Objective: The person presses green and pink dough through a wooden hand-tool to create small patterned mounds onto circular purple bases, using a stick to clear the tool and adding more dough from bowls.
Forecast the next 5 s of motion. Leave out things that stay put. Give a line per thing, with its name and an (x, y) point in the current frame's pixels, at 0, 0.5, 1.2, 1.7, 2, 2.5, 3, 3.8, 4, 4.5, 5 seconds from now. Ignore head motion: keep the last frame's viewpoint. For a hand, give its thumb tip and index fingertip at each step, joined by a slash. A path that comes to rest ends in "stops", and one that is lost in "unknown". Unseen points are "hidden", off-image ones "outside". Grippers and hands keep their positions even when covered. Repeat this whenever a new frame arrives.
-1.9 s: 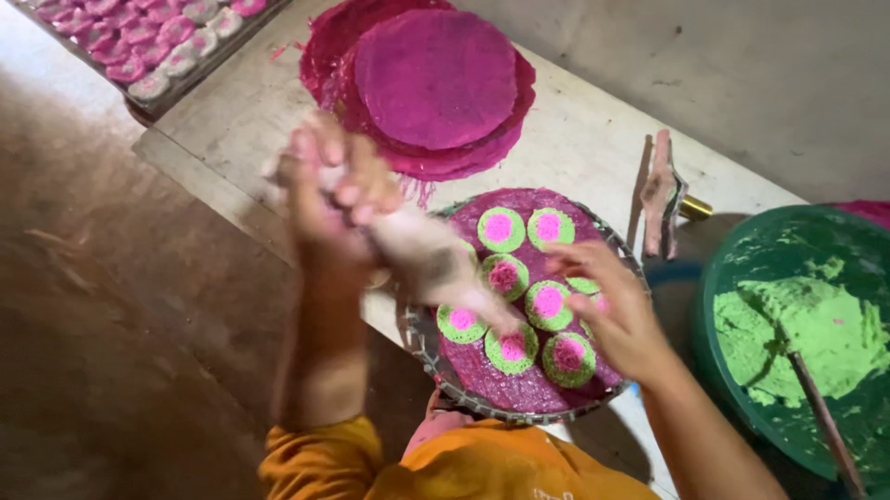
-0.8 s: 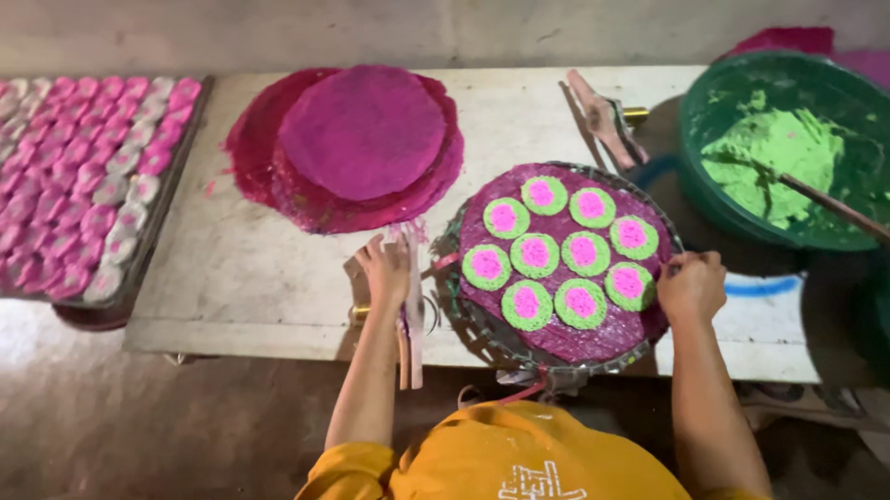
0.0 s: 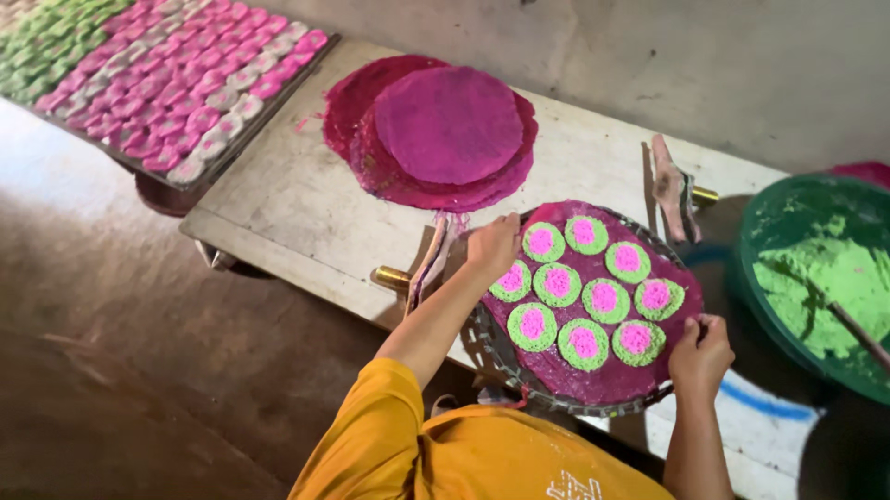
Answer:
wooden press with brass nozzle (pink dough): (428, 274) (428, 274) (428, 274) (428, 274) (428, 274) (402, 285) (496, 276) (426, 290) (428, 283) stops
wooden press with brass nozzle (green dough): (672, 189) (672, 189) (672, 189) (672, 189) (672, 189) (672, 189) (672, 189) (658, 183) (694, 162) (578, 353) (517, 384)
round magenta mat with green and pink mounds: (591, 301) (509, 235) (303, 215) stops
round purple mat: (448, 125) (448, 125) (431, 106) (438, 126) (534, 194) (564, 297) (587, 302) stops
left hand: (518, 236)/(513, 229) (407, 186)/(401, 178) (186, 202)/(177, 202) (198, 252)/(188, 243) (226, 235)/(220, 226) (429, 263)/(412, 240) (493, 247)/(481, 210) (443, 257)/(421, 213) (445, 248)/(433, 206) (551, 357)/(550, 308) (532, 378)/(526, 375)
right hand: (691, 319)/(697, 319) (606, 191)/(607, 189) (403, 144)/(413, 134) (485, 156)/(490, 154) (586, 233)/(596, 229) (630, 376)/(668, 366) (544, 349)/(551, 313) (648, 214)/(692, 199) (670, 192)/(676, 203) (632, 362)/(615, 330) (614, 374)/(609, 343)

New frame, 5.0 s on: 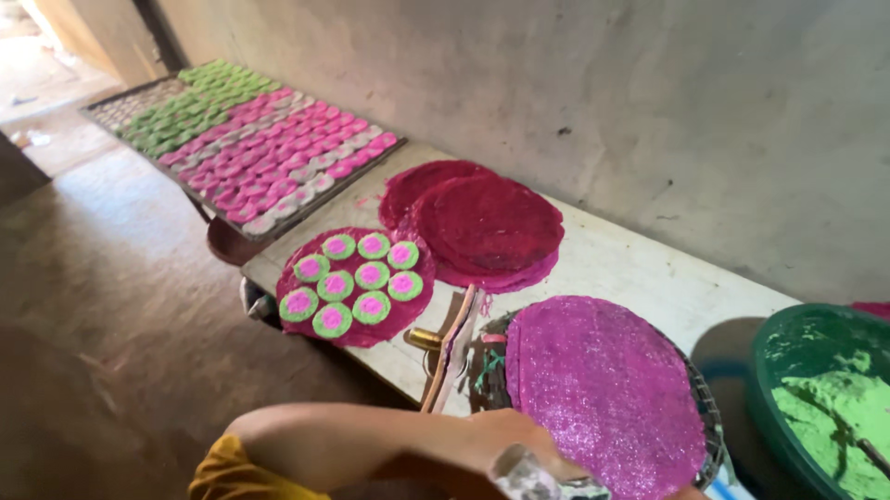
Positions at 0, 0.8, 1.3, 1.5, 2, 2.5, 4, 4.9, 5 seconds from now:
wooden press with brass nozzle (green dough): (542, 481) (574, 409) (599, 415) (647, 413) (732, 380) (762, 389) (594, 390) (564, 372) (569, 378)
wooden-handled dough spatula: (865, 447) (865, 447) outside outside outside outside (829, 430) (797, 417) (808, 413)
left hand: (559, 475)/(551, 474) (567, 451)/(573, 447) (624, 457)/(627, 447) (689, 452)/(691, 440) (781, 407)/(767, 384) (819, 413)/(789, 376) (622, 392)/(624, 352) (589, 388)/(593, 365) (601, 391)/(602, 363)
right hand: (648, 477)/(642, 443) outside/(759, 461) outside outside/(889, 473) outside outside/(887, 451) (800, 456)/(755, 417) (762, 422)/(738, 401) (764, 417)/(733, 396)

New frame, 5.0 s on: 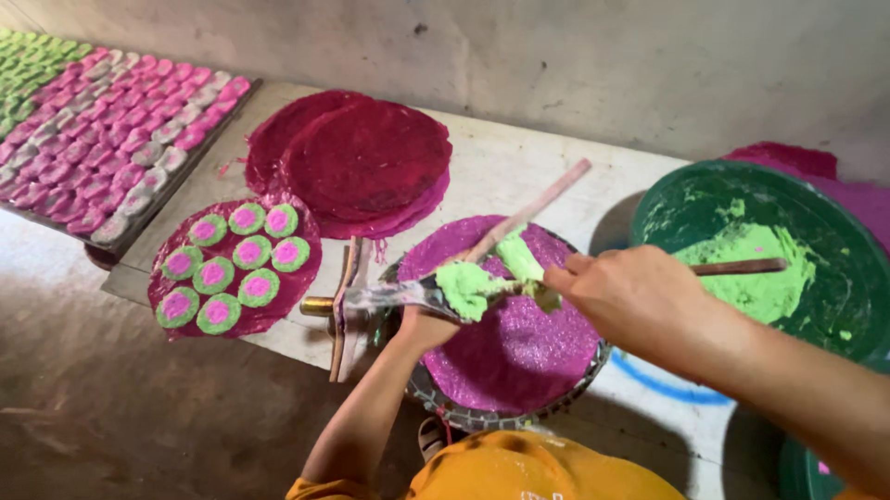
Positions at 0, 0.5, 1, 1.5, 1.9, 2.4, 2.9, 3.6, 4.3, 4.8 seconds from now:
wooden press with brass nozzle (pink dough): (346, 308) (346, 308) (346, 308) (346, 308) (346, 308) (346, 308) (346, 308) (346, 308) (327, 298) (333, 293)
wooden press with brass nozzle (green dough): (456, 290) (452, 297) (445, 291) (471, 282) (454, 252) (475, 253) (522, 294) (415, 404) (504, 340) (605, 419)
wooden-handled dough spatula: (619, 278) (647, 293) (660, 287) (583, 286) (531, 297) (538, 308) (693, 290) stops
left hand: (479, 297)/(477, 270) (480, 289)/(478, 260) (475, 267)/(456, 229) (476, 276)/(469, 252) (472, 256)/(456, 223) (485, 260)/(436, 204) (534, 333)/(539, 313) (432, 416)/(436, 390) (336, 341)/(308, 308) (353, 337)/(316, 299)
right hand: (582, 293)/(558, 280) (605, 310)/(576, 278) (623, 302)/(589, 272) (544, 297)/(528, 274) (528, 308)/(518, 274) (545, 315)/(539, 292) (701, 268)/(737, 219) (420, 416)/(386, 367) (448, 425)/(480, 385) (524, 483)/(545, 434)

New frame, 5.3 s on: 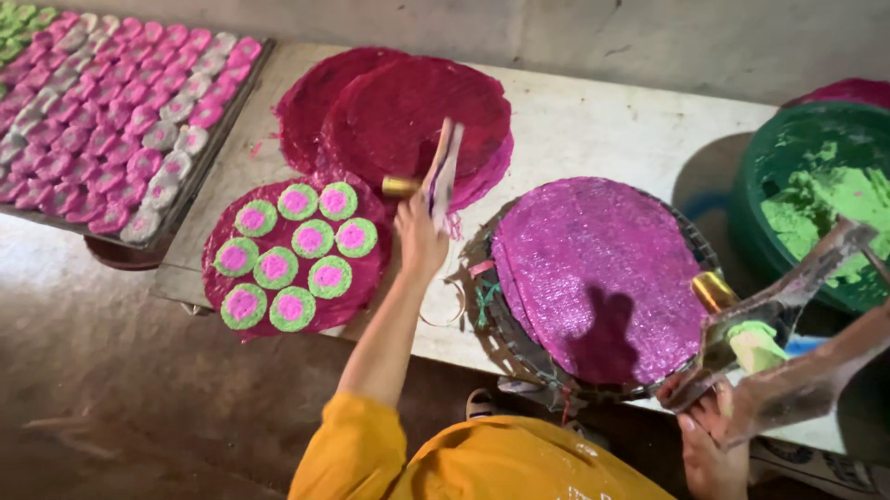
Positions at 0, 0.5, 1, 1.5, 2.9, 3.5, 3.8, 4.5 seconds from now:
wooden press with brass nozzle (pink dough): (439, 183) (445, 166) stops
wooden press with brass nozzle (green dough): (762, 350) (730, 353) (747, 347) (619, 321) (592, 266) (626, 289) (721, 285) (775, 307)
white ring mold: (441, 301) (443, 300) (566, 295) (560, 303) stops
left hand: (440, 234)/(417, 193) (432, 292)/(421, 275) (546, 317)/(560, 311) (503, 213)/(585, 189) (486, 206)/(505, 208) (515, 215)/(563, 219) (556, 341)/(541, 258) (505, 271)/(484, 232)
right hand: (685, 424)/(693, 377) (662, 420)/(675, 373) (675, 419)/(695, 366) (691, 358)/(630, 395) (634, 280)/(634, 300) (687, 305)/(692, 347) (806, 323)/(723, 336) (843, 364)/(719, 352)

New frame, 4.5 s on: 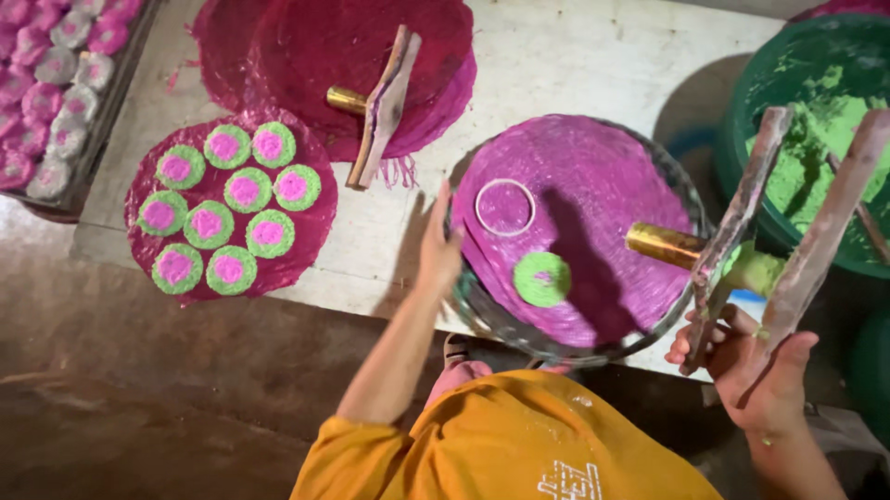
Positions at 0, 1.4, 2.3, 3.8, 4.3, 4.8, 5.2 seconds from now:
wooden press with brass nozzle (green dough): (758, 268) (541, 224) (555, 236) (535, 165) (543, 169) (526, 182) (616, 149)
left hand: (467, 221)/(443, 177) (413, 155)/(444, 168) (448, 162)/(473, 178) (424, 96)/(444, 118) (443, 114)/(453, 134) (436, 116)/(446, 137) (484, 161)/(483, 144)
right hand: (821, 339)/(690, 311) (584, 238)/(598, 283) (609, 239)/(627, 281) (582, 166)/(600, 216) (578, 172)/(597, 206) (567, 180)/(577, 215) (675, 160)/(677, 212)

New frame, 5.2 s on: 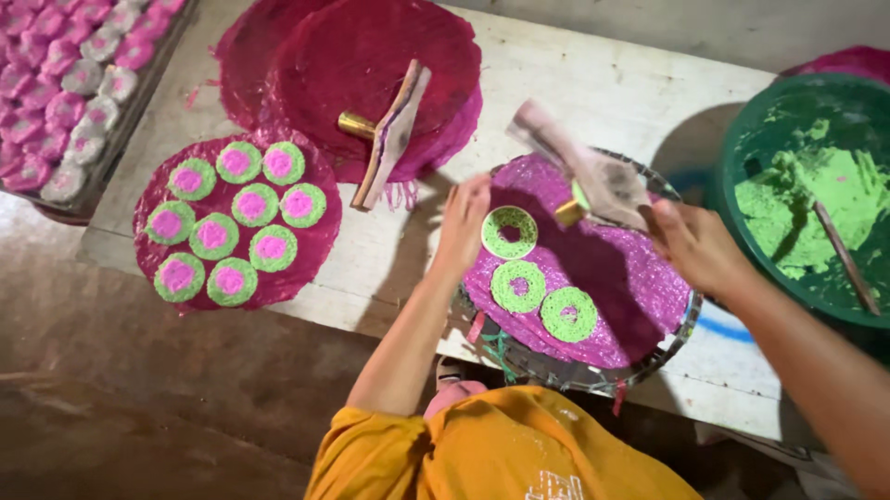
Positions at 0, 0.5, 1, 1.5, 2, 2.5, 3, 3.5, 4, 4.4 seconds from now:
wooden press with brass nozzle (green dough): (608, 187) (708, 233) (759, 265) (772, 423) (783, 435) (776, 281) (627, 192) (762, 185) (758, 174) (755, 165)
wooden-handled dough spatula: (832, 233) (832, 233) (832, 233) (832, 233) (832, 233) (832, 233) outside outside (826, 234) (831, 250)
white ring mold: (509, 232) (520, 236) (564, 203) (595, 202) stops
left hand: (486, 192)/(485, 177) (543, 258)/(498, 200) (588, 242)/(562, 150) (723, 430)/(751, 401) (751, 391)/(735, 376) (710, 318)/(707, 302) (649, 236)/(623, 199) (799, 194)/(756, 126) (780, 170)/(738, 88) (775, 166)/(743, 76)
right hand: (661, 200)/(664, 249) (750, 294)/(683, 298) (787, 329)/(724, 334) outside outside outside outside outside (842, 274)/(833, 236) (854, 270)/(842, 231)

